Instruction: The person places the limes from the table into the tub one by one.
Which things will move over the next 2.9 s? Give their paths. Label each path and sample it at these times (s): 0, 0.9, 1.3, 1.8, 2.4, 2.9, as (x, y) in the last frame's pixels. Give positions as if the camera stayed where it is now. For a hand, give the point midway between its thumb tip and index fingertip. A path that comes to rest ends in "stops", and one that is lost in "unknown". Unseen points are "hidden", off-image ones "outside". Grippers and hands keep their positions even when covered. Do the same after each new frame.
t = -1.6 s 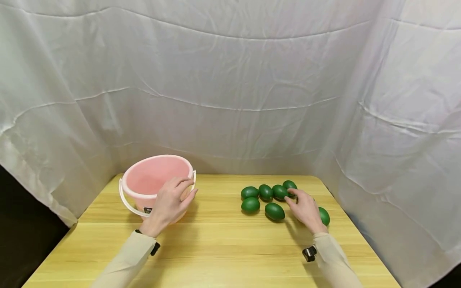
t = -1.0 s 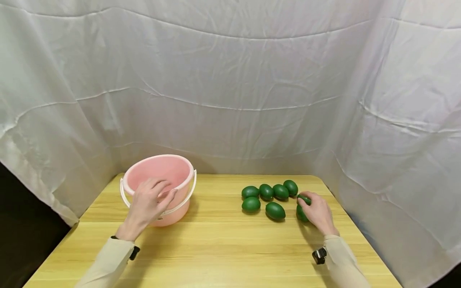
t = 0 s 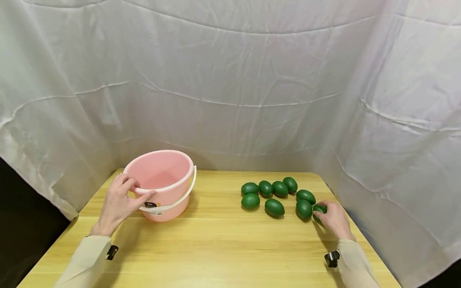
green lime: (320, 213) (320, 211) (326, 208) (326, 202) (313, 193) (300, 191)
right hand: (317, 208) (317, 206) (323, 204) (321, 196) (310, 188) (295, 185)

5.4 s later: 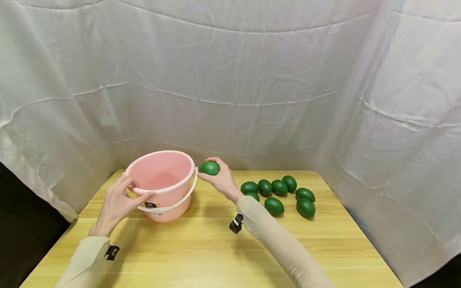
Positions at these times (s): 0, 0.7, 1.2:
green lime: (209, 168) (193, 159) (181, 162)
right hand: (203, 167) (188, 159) (176, 163)

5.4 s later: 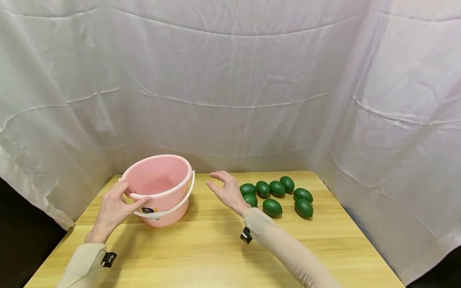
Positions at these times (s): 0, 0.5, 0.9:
right hand: (209, 179) (226, 176) (242, 174)

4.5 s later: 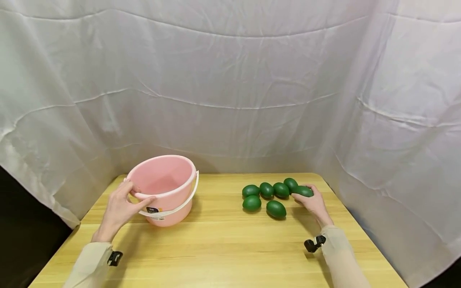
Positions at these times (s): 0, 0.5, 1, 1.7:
green lime: (303, 193) (295, 189) (287, 186) (272, 180)
right hand: (298, 189) (290, 184) (282, 181) (266, 177)

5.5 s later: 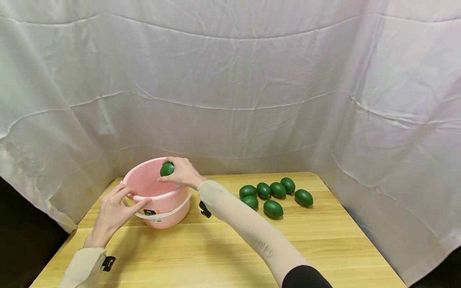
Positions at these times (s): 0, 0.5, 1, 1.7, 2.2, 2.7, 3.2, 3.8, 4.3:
green lime: (168, 169) (166, 172) (162, 195) stops
right hand: (162, 172) (159, 176) (159, 176) (165, 175) (177, 174) (190, 174) (204, 178) (218, 197) (241, 193)

